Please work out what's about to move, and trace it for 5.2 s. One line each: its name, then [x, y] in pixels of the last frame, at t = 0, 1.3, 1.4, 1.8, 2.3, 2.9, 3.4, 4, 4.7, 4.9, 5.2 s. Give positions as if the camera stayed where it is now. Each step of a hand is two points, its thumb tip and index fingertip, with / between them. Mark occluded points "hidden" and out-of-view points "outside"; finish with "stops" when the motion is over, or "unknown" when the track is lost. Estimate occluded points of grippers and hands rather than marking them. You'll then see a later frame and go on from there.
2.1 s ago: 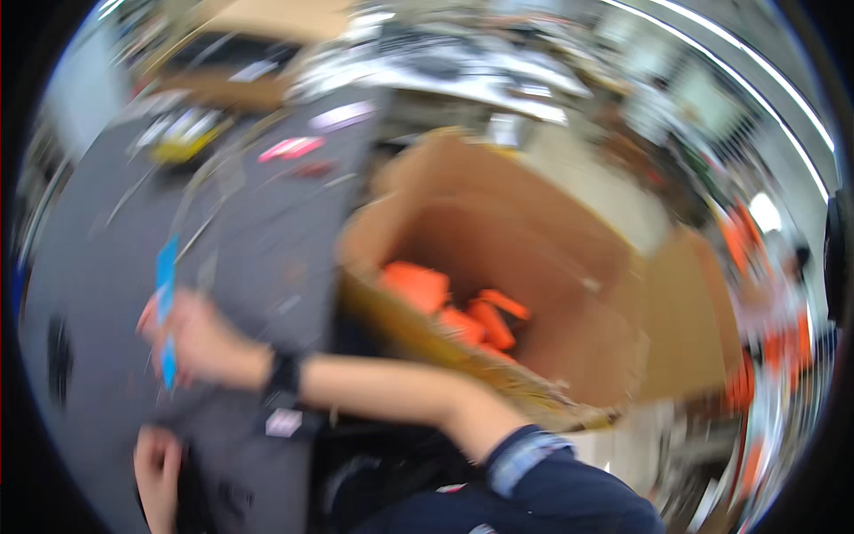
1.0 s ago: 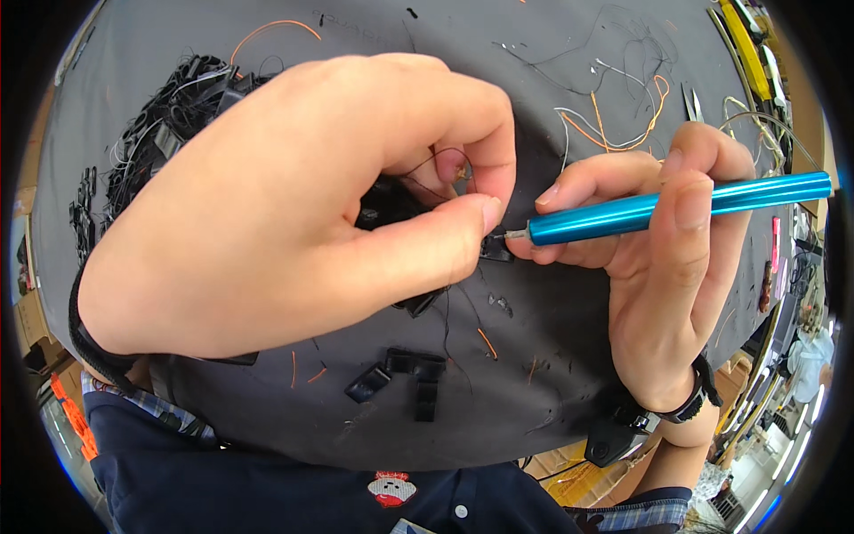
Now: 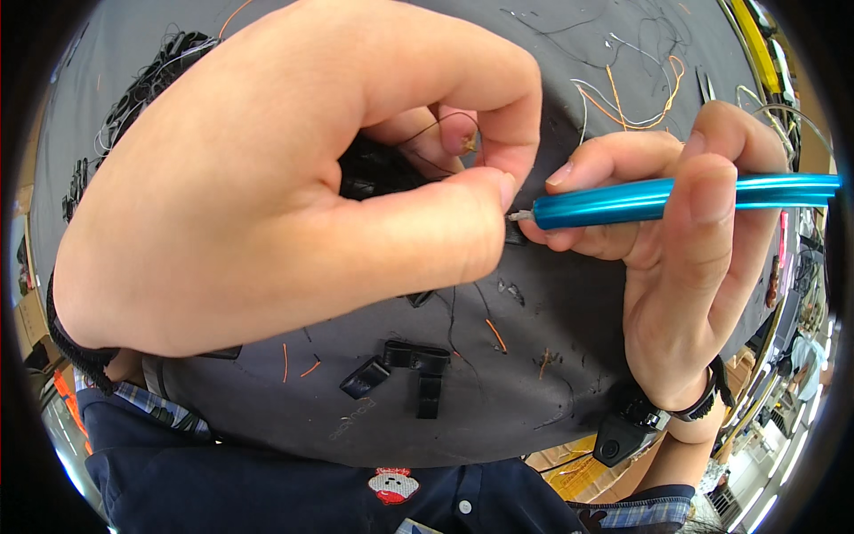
blue pen-shaped heating tool: [681, 196] [742, 155] [739, 155] [721, 185] [673, 203] [666, 206] [669, 200] [613, 201] [689, 188] [706, 184] [711, 187]
small black ribbon bow: [514, 232] [360, 453] stops
small black ribbon bow: hidden [438, 249] [438, 241] [543, 199] [576, 182] [576, 206] [552, 197] [535, 223] [543, 233] [540, 226] [548, 216]
left hand: [481, 194]/[490, 187] [375, 283]/[429, 218] [381, 280]/[438, 223] [493, 259]/[470, 207] [510, 189]/[513, 176] [443, 186]/[534, 165] [453, 196]/[492, 165] [527, 194]/[494, 198] [543, 145]/[495, 171] [556, 118]/[503, 168] [568, 119]/[523, 170]
right hand: [751, 157]/[683, 138] [769, 111]/[725, 100] [763, 111]/[721, 101] [725, 124]/[675, 123] [627, 212]/[571, 171] [637, 217]/[556, 207] [629, 197]/[565, 199] [548, 221]/[557, 233] [690, 118]/[646, 120] [758, 130]/[695, 97] [762, 148]/[703, 96]

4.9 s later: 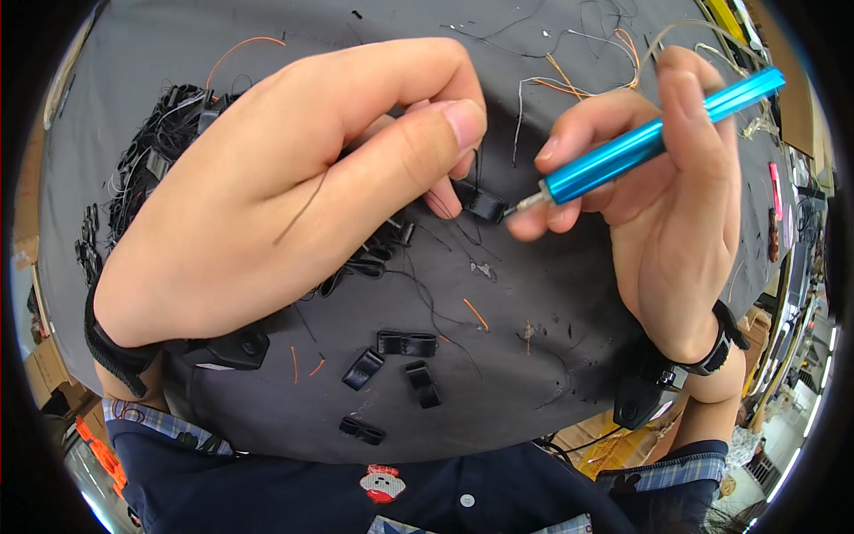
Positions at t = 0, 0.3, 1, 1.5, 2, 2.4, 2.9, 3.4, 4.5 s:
blue pen-shaped heating tool: [654, 138] [663, 140] [630, 141] [652, 134] [706, 164] [698, 171] [642, 166] [632, 165] [645, 157]
small black ribbon bow: [482, 203] [488, 193] [467, 199] [484, 189] [484, 213] [474, 222] [467, 224] [470, 220] [459, 217]
left hand: [473, 107]/[446, 160] [483, 105]/[465, 159] [477, 115]/[449, 161] [479, 99]/[451, 149] [419, 220]/[454, 191] [405, 231]/[428, 183] [395, 227]/[420, 199] [398, 219]/[426, 193] [307, 198]/[334, 180]
right hand: [689, 66]/[628, 58] [701, 84]/[641, 56] [680, 89]/[624, 72] [676, 68]/[631, 61] [739, 85]/[687, 104] [739, 95]/[681, 95] [707, 114]/[632, 92] [672, 120]/[623, 106] [654, 124]/[613, 114]

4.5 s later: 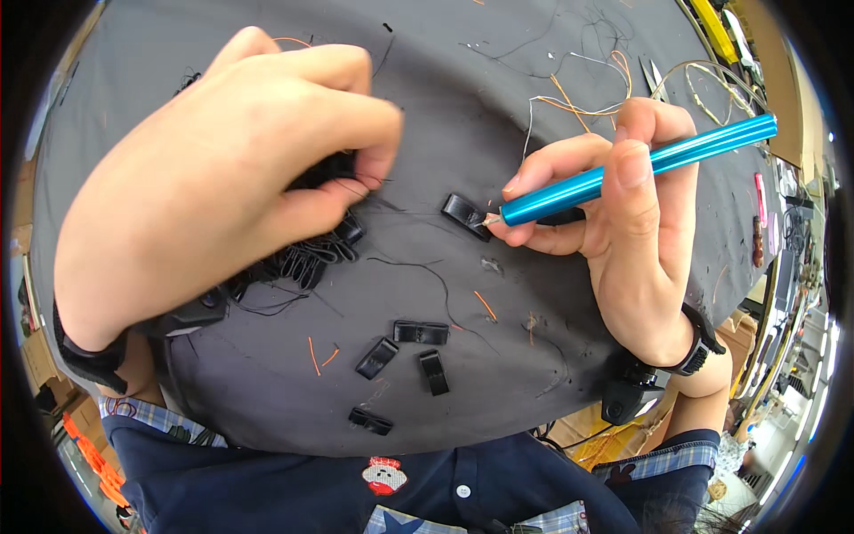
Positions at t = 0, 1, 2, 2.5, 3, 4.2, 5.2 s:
blue pen-shaped heating tool: [634, 166] [684, 154] [684, 138] [681, 134] [674, 137] [670, 147] [658, 149]
small black ribbon bow: [468, 216] [461, 299] hidden hidden hidden hidden hidden
left hand: [324, 194]/[354, 177] [399, 290]/[428, 257] [388, 423]/[389, 407] [395, 419]/[405, 386] [359, 382]/[374, 362] [407, 411]/[375, 352] [151, 173]/[144, 131]
right hand: [643, 138]/[607, 128] [724, 97]/[669, 96] [717, 98]/[663, 94] [705, 93]/[656, 85] [694, 90]/[650, 90] [693, 90]/[647, 101] [667, 94]/[634, 112]

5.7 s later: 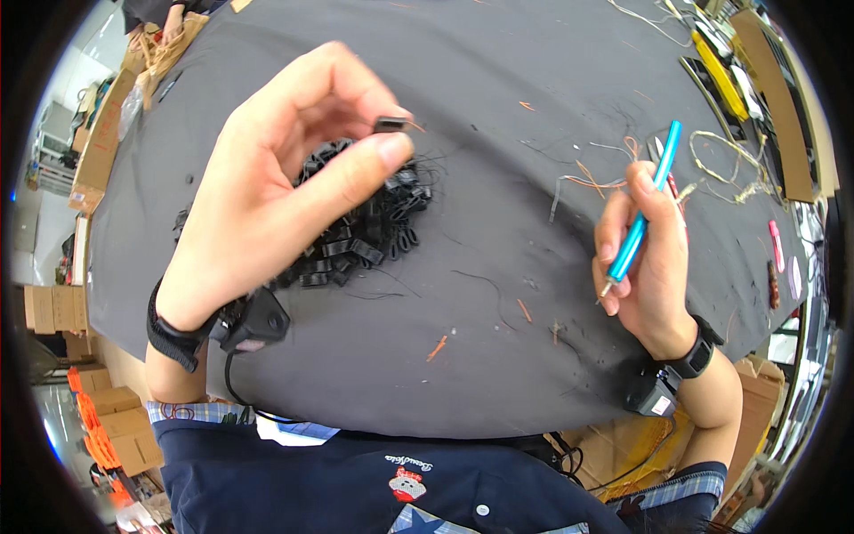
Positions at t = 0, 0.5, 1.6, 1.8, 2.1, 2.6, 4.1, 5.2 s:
blue pen-shaped heating tool: [646, 207] [573, 226] [562, 243] [622, 214] [616, 203] [609, 207] [623, 204] [630, 203]
small black ribbon bow: [390, 124] hidden [520, 261] [525, 252] [526, 256] [527, 258] [509, 257] [512, 244]
left hand: [394, 154]/[385, 130] [487, 242]/[500, 234] [479, 257]/[493, 245] [503, 249]/[511, 246] [504, 240]/[515, 244] [493, 239]/[504, 246] [485, 253]/[507, 235] [478, 255]/[498, 220]
right hand: [651, 170]/[629, 177] [542, 233]/[537, 245] [536, 267]/[535, 249] [607, 182]/[590, 173] [631, 167]/[610, 169] [614, 180]/[605, 171] [640, 160]/[616, 167] [656, 170]/[630, 173]

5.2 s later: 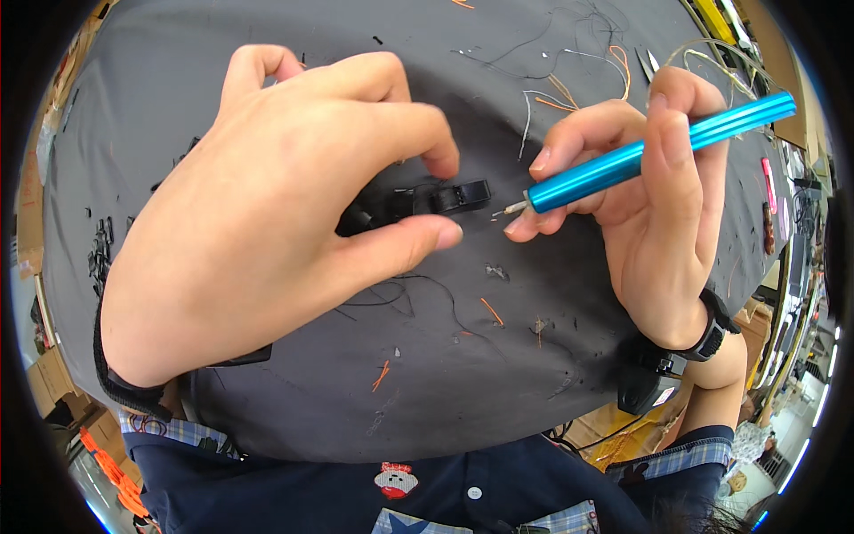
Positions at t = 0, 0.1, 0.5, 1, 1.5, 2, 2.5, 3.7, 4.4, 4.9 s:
blue pen-shaped heating tool: [654, 151] [648, 153] [627, 145] [614, 138] [614, 141] [639, 144] [641, 166] [652, 176] [606, 174] [600, 191]
small black ribbon bow: [462, 198] [454, 199] [469, 202] [457, 202] [472, 197] [465, 204] [481, 149] stops
small black ribbon bow: hidden hidden hidden hidden hidden [405, 230] [435, 251] [462, 245] [492, 215] [465, 235]
left hand: [409, 239]/[433, 182] [464, 257]/[474, 187] [416, 213]/[432, 189] [399, 191]/[399, 181] [427, 189]/[427, 175] [389, 230]/[409, 201] [371, 233]/[402, 208] [406, 244]/[428, 232] [442, 218]/[461, 215] [404, 238]/[430, 223]
right hand: [703, 105]/[650, 100] [647, 88]/[614, 99] [639, 139]/[602, 98] [634, 122]/[595, 94] [630, 116]/[592, 82] [685, 106]/[628, 96] [663, 100]/[624, 114] [676, 115]/[627, 107] [628, 160]/[601, 138] [618, 170]/[598, 149]

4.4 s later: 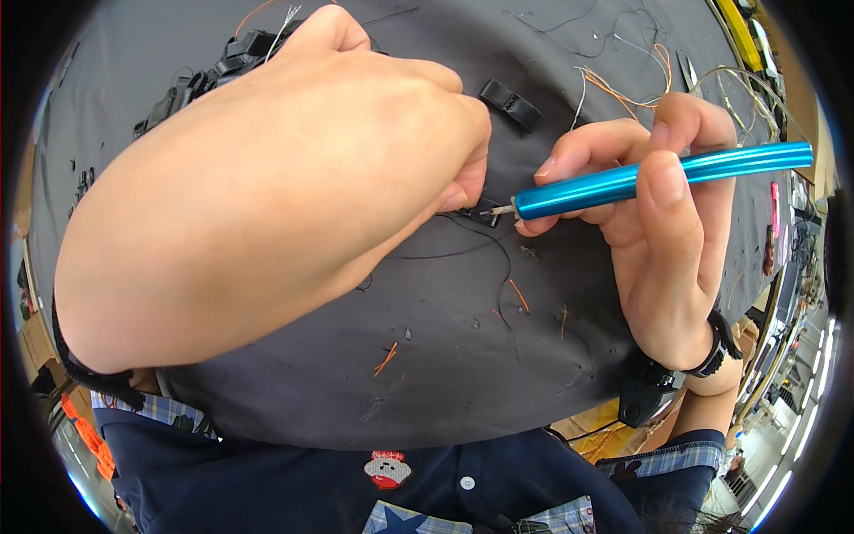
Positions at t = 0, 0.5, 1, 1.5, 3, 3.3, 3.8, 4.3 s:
blue pen-shaped heating tool: [658, 176] [649, 202] [635, 199] [635, 198] [611, 145] [589, 154] [609, 135] [691, 172]
small black ribbon bow: [483, 214] [443, 240] [426, 238] [428, 236] [379, 208] [352, 223] [356, 211] [363, 249]
left hand: [410, 213]/[439, 212] [357, 240]/[391, 223] [339, 232]/[370, 215] [346, 231]/[374, 215] [330, 221]/[330, 184] [298, 237]/[294, 200] [304, 237]/[300, 183] [351, 221]/[328, 208]
right hand: [697, 167]/[650, 123] [688, 181]/[649, 138] [678, 168]/[630, 125] [682, 173]/[633, 125] [656, 105]/[595, 70] [663, 111]/[588, 64] [676, 70]/[603, 53] [741, 71]/[665, 59]

